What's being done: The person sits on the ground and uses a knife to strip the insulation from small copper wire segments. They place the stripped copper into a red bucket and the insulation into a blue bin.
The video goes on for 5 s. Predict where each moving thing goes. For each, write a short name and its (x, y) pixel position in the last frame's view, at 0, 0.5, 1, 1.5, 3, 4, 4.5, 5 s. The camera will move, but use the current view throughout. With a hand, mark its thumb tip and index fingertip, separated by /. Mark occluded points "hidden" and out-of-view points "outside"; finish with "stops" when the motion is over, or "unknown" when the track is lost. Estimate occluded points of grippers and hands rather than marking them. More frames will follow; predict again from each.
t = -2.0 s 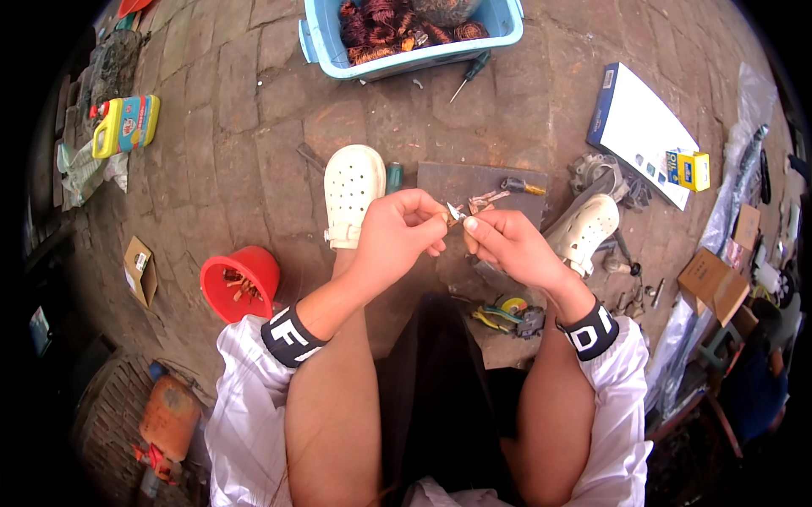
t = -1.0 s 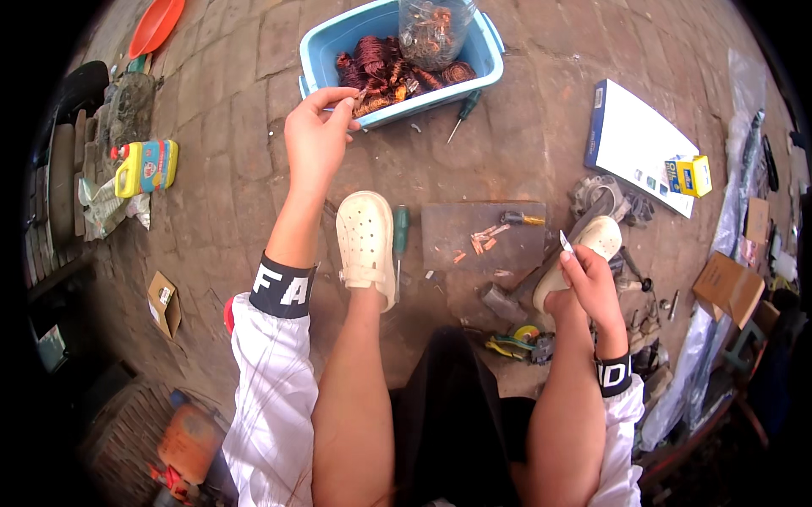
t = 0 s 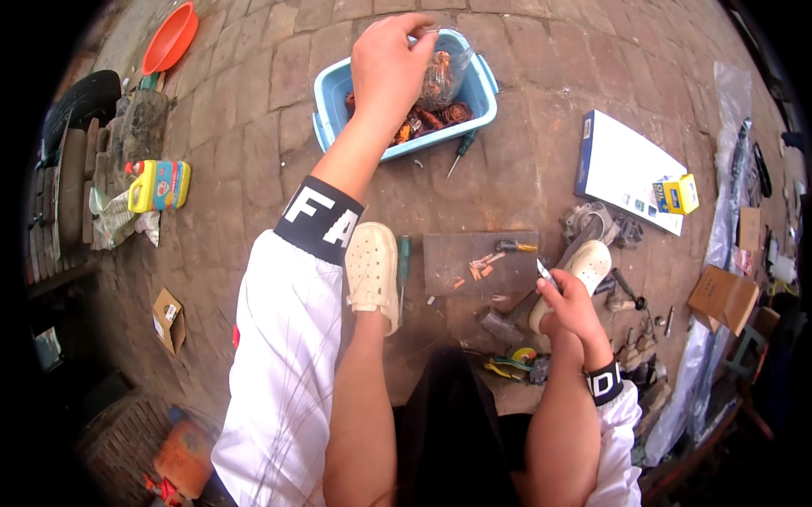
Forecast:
small metal knife: (547, 276) (549, 280) (540, 280) (527, 283) (526, 284) (536, 272) (540, 268) (501, 284)
left hand: (428, 37)/(428, 26) (410, 227)/(413, 220) (416, 218)/(415, 215) (445, 264)/(449, 258) (398, 205)/(397, 201) (465, 223)/(463, 219) (453, 289)/(455, 274) (451, 283)/(452, 278)
right hand: (539, 282)/(542, 291) (540, 286)/(546, 293) (532, 287)/(538, 290) (519, 292)/(527, 289) (515, 291)/(524, 287) (523, 277)/(530, 276) (537, 274)/(535, 268) (495, 291)/(502, 290)

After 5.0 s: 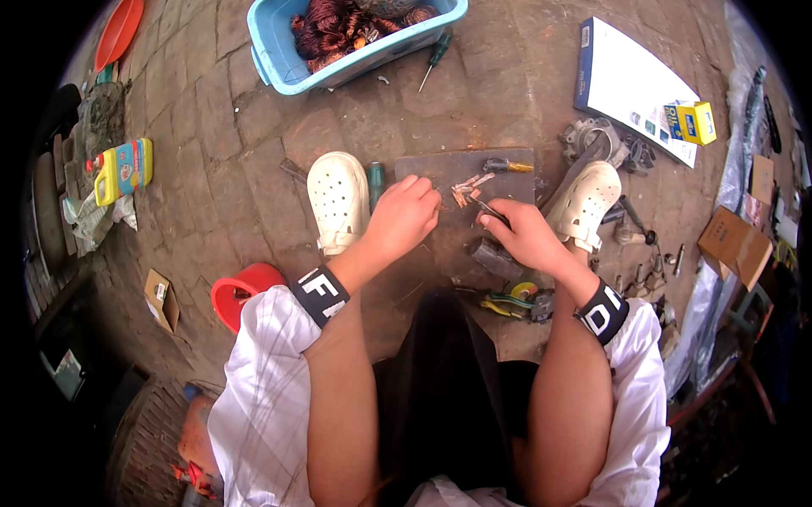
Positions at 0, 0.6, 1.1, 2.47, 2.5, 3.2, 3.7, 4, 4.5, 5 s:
small metal knife: (491, 212) (498, 201) (510, 191) (466, 203) (460, 204) (448, 219) stops
short copper wire segment: (451, 214) (470, 217) (477, 206) (428, 208) stops
left hand: (432, 214)/(433, 208) (450, 226)/(465, 216) (471, 216)/(473, 209) (425, 216)/(423, 217) (418, 217)/(415, 217) (421, 214)/(405, 217) (422, 214)/(395, 211) (425, 213)/(398, 211) stops
right hand: (483, 220)/(492, 219) (474, 225)/(477, 232) (482, 212)/(487, 216) (467, 213)/(467, 214) (469, 213)/(469, 211) (446, 222)/(461, 224) stops

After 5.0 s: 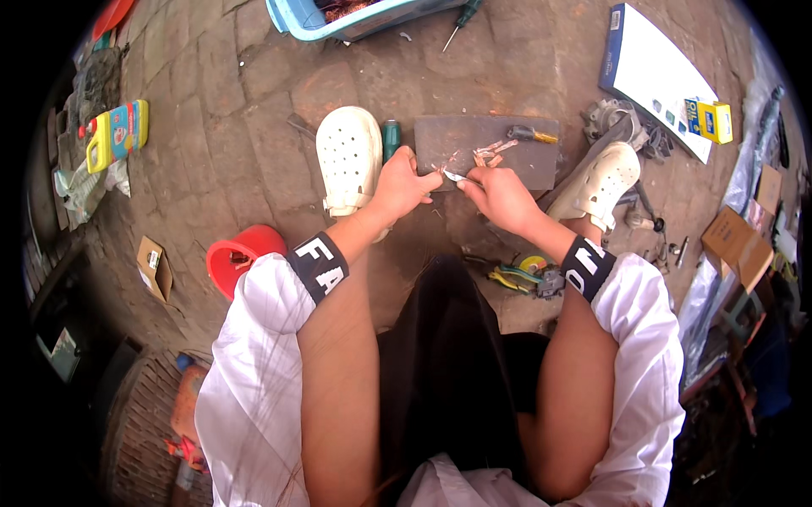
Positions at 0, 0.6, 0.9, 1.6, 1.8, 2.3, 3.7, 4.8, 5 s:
small metal knife: (463, 180) (464, 178) (464, 181) (464, 179) (462, 178) (464, 178) (457, 184) (452, 166) (453, 166)
left hand: (444, 173)/(417, 171) (443, 173)/(417, 170) (440, 173)/(417, 170) (442, 170)/(415, 171) (442, 172)/(415, 172) (446, 172)/(422, 170) (431, 161)/(411, 166) stops

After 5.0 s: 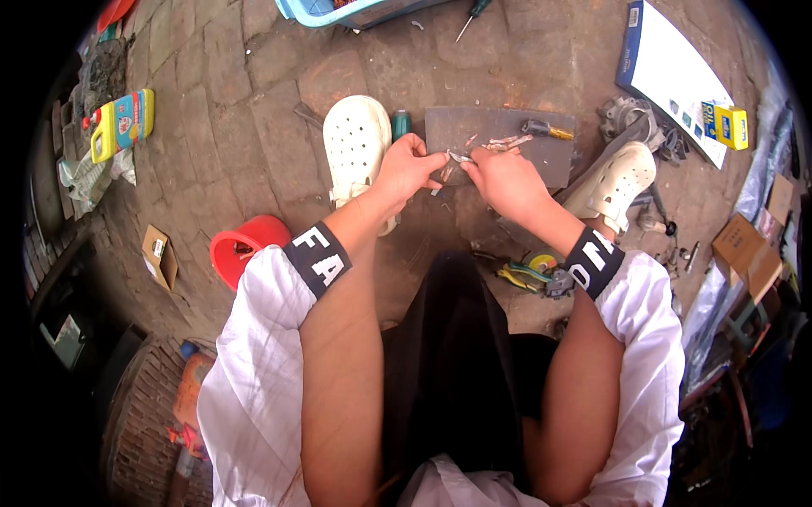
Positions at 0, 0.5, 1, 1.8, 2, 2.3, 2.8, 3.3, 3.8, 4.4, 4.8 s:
small metal knife: (464, 158) (468, 156) (515, 129) (566, 118) (568, 118) (592, 113) (564, 110) (569, 105) (553, 138) (562, 144) (583, 142)
short copper wire segment: (449, 155) (447, 158) (447, 174) hidden hidden hidden hidden hidden hidden hidden hidden
short copper wire segment: hidden hidden hidden hidden hidden hidden hidden hidden (523, 147) (516, 163) (514, 160)
left hand: (447, 153)/(426, 154) (444, 156)/(425, 157) (442, 179)/(436, 171) outside outside (436, 158)/(433, 155) (493, 161)/(498, 148) (504, 158)/(506, 150) (505, 156)/(511, 149) (497, 174)/(505, 157) (480, 165)/(498, 152)
right hand: (467, 167)/(483, 168) (468, 161)/(483, 165) (512, 139)/(520, 139) (570, 127)/(571, 120) (571, 124)/(571, 117) (589, 123)/(591, 116) (565, 124)/(571, 113) (567, 119)/(573, 114) (528, 158)/(530, 147) (520, 174)/(517, 171) (533, 164)/(524, 145)

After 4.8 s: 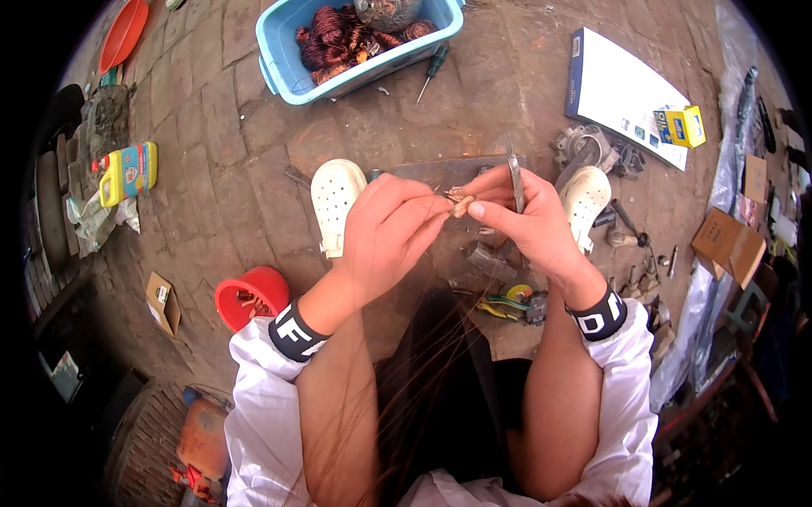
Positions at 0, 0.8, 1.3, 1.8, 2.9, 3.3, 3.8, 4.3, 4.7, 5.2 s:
small metal knife: (516, 180) (503, 192) (468, 184) (432, 226) (414, 236) (420, 238) (434, 214) (433, 216) (430, 219) (424, 206)
short copper wire segment: (459, 205) (445, 204) (429, 192) (405, 227) (407, 228) (407, 222) (406, 216) (406, 213) (407, 209) (407, 203)
left hand: (434, 212)/(444, 200) (433, 203)/(438, 189) (415, 183)/(427, 180) (397, 222)/(401, 217) (406, 224)/(402, 223) (405, 222)/(402, 220) (403, 220)/(402, 219) (406, 211)/(405, 202) stops
right hand: (475, 206)/(468, 191) (455, 212)/(461, 203) (447, 195)/(451, 193) (432, 227)/(439, 246) (413, 236)/(424, 257) (413, 245)/(427, 250) (433, 226)/(449, 219) (438, 218)/(451, 223) (434, 224)/(442, 215) (436, 217)/(448, 209)

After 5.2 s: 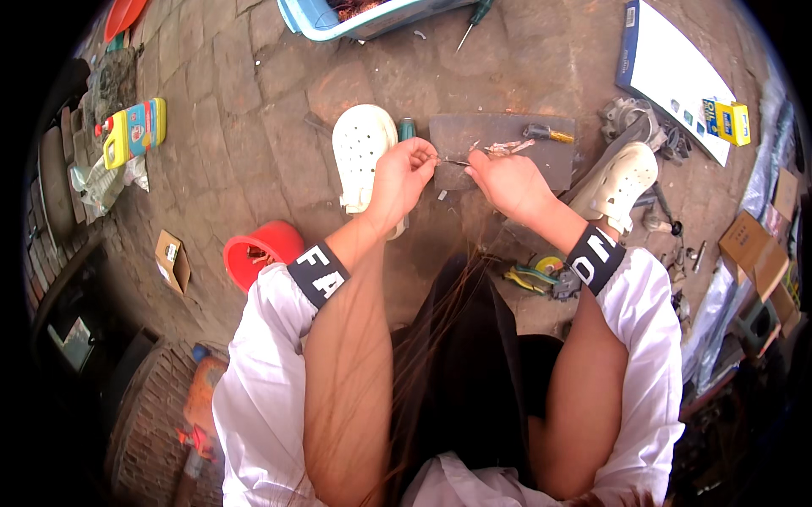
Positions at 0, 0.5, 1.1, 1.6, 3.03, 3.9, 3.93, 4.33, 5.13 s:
small metal knife: (458, 162) (453, 165) (452, 165) (446, 165) (471, 151) (471, 160) (469, 163) (453, 169) (448, 165)
left hand: (433, 164)/(435, 157) (431, 164)/(430, 159) (433, 169)/(432, 163) (429, 168)/(430, 161) (437, 170)/(442, 160) (427, 178)/(431, 172) (426, 177)/(429, 172) (422, 168)/(422, 165) (428, 167)/(426, 163)
right hand: (471, 176)/(484, 169) (478, 178)/(479, 170) (483, 178)/(482, 171) (473, 179)/(475, 172) (454, 167)/(456, 155) (458, 175)/(478, 172) (459, 174)/(479, 173) (464, 177)/(480, 177) (462, 172)/(475, 165)

